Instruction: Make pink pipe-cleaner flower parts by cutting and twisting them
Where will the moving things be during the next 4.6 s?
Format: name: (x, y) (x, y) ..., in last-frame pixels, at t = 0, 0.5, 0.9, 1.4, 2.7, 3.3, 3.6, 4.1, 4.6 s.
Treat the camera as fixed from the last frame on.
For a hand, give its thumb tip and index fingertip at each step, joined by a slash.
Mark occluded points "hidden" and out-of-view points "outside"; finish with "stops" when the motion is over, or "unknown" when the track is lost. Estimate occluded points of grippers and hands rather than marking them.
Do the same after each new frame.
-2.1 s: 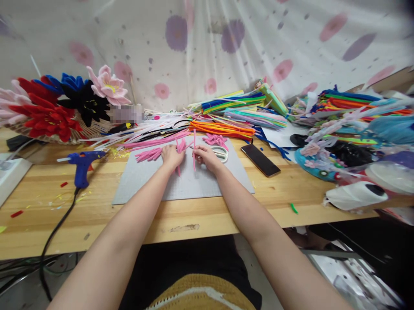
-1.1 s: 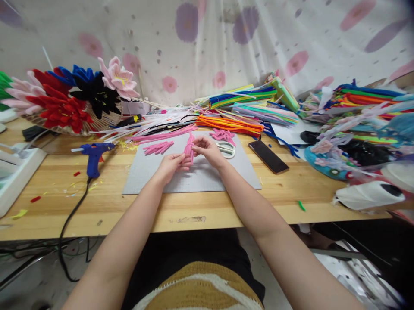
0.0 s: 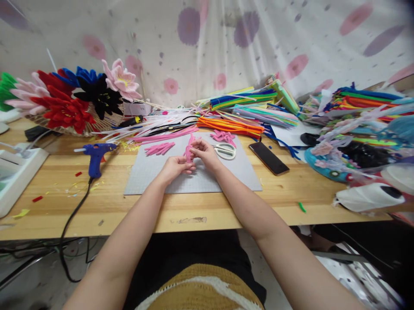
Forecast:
pink pipe cleaner: (188, 155) (191, 158) (191, 158) (192, 158) (167, 147) hidden hidden hidden hidden
left hand: (196, 165)/(195, 162) (196, 168)/(196, 167) (197, 169)/(197, 167) (198, 168)/(197, 167) (172, 153)/(171, 144) (194, 160)/(196, 150) (188, 154)/(188, 141) (183, 150)/(184, 149) (192, 156)/(192, 157)
right hand: (189, 150)/(192, 146) (192, 150)/(186, 152) (191, 149)/(192, 154) (190, 149)/(195, 150) (197, 148)/(198, 151) (196, 154)/(193, 153) (199, 145)/(198, 144) (193, 148)/(194, 149) (191, 144)/(192, 148)

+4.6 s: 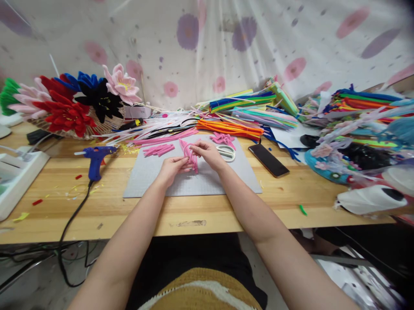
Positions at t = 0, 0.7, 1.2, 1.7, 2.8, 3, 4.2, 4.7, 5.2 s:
pink pipe cleaner: (190, 155) (188, 155) (189, 156) (190, 158) (191, 159) (194, 159) (160, 149) hidden hidden
pink pipe cleaner: hidden hidden hidden hidden hidden hidden (198, 147) (193, 148) (189, 154)
left hand: (191, 158)/(191, 160) (195, 163)/(193, 164) (194, 167)/(191, 170) (196, 168)/(195, 170) (197, 171)/(198, 169) (198, 171)/(198, 170) (170, 153)/(169, 143) (184, 155)/(185, 154) (191, 158)/(190, 159)
right hand: (190, 147)/(191, 150) (187, 151)/(189, 154) (189, 150)/(192, 152) (186, 146)/(188, 151) (187, 148)/(192, 153) (189, 147)/(196, 151) (198, 150)/(200, 152) (195, 149)/(198, 151) (187, 146)/(192, 148)

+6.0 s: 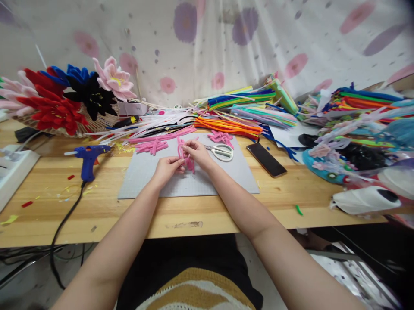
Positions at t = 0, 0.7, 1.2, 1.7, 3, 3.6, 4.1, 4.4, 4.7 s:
pink pipe cleaner: (180, 152) (185, 156) (185, 154) (170, 148) (160, 152) stops
pink pipe cleaner: hidden hidden hidden hidden (191, 148) (185, 154) (185, 156) (187, 155) (189, 156)
left hand: (188, 160)/(186, 162) (189, 163)/(189, 164) (191, 163)/(192, 162) (174, 152)/(174, 153) (184, 154)/(187, 154) (191, 162)/(191, 161) stops
right hand: (181, 146)/(185, 148) (183, 142)/(179, 149) (182, 143)/(183, 148) (188, 139)/(190, 144) (190, 148)/(195, 150) (184, 155)/(188, 156) (183, 157)/(189, 157) (186, 149)/(184, 149) (186, 144)/(187, 149)

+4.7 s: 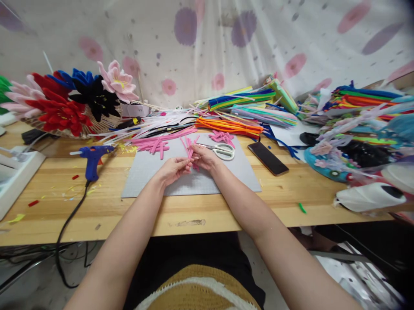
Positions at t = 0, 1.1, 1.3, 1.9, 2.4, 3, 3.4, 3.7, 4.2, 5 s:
pink pipe cleaner: (190, 155) (159, 150) (158, 149) hidden hidden hidden hidden hidden hidden hidden
pink pipe cleaner: hidden (195, 149) (194, 148) (196, 148) (192, 149) (186, 150) (185, 152) (185, 151) (186, 152) (190, 154)
left hand: (192, 161)/(193, 161) (165, 153)/(163, 152) (166, 154)/(165, 145) (171, 154)/(172, 145) (179, 153)/(182, 149) (190, 158)/(188, 158) (191, 160)/(191, 159) (190, 160)/(191, 159) (190, 161)/(191, 160) (193, 163)/(193, 153)
right hand: (188, 143)/(188, 148) (194, 147)/(193, 146) (193, 153)/(194, 153) (198, 149)/(200, 152) (192, 151)/(195, 154) (187, 144)/(192, 148) (186, 147)/(191, 149) (186, 147)/(191, 150) (187, 148)/(191, 150) (189, 144)/(187, 149)

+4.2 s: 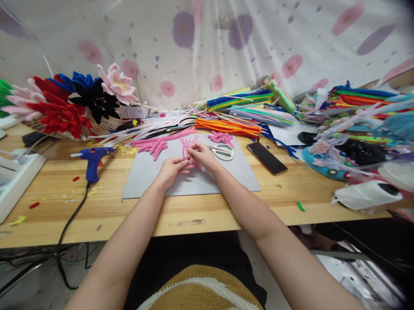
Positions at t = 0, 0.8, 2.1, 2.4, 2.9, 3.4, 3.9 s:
pink pipe cleaner: (186, 152) (190, 155) (190, 154) (190, 153) (157, 149) (155, 149) hidden
left hand: (189, 162)/(191, 161) (192, 163)/(192, 154) (190, 161)/(192, 154) (190, 161)/(192, 154) (160, 153)/(155, 147) (163, 156)/(162, 149) (174, 158)/(174, 144)
right hand: (186, 148)/(191, 151) (188, 145)/(186, 150) (189, 144)/(191, 147) (190, 143)/(195, 147) (193, 153)/(195, 154) stops

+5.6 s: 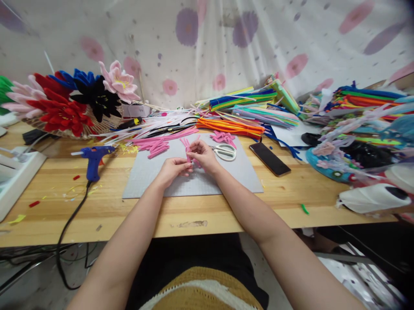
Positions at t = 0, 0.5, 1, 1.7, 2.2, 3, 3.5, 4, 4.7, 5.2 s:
pink pipe cleaner: (188, 154) (192, 156) (193, 156) (193, 158) (193, 155) (176, 144) (174, 146) stops
pink pipe cleaner: hidden hidden hidden hidden hidden (199, 156) (206, 154) (193, 156) (186, 143) (184, 147)
left hand: (194, 164)/(192, 164) (196, 166)/(194, 167) (196, 166)/(194, 166) (196, 168)/(193, 168) (196, 163)/(192, 164) (178, 148)/(180, 142) (182, 148)/(184, 135) (178, 150)/(180, 149) (187, 154)/(189, 154) (191, 157)/(192, 159)
right hand: (186, 154)/(191, 148) (193, 145)/(188, 149) (192, 148)/(190, 149) (191, 149)/(194, 151) (191, 146)/(195, 148) (200, 152)/(200, 154) (198, 150)/(198, 147) (193, 158)/(193, 160) (191, 144)/(194, 147) (187, 150)/(191, 151)

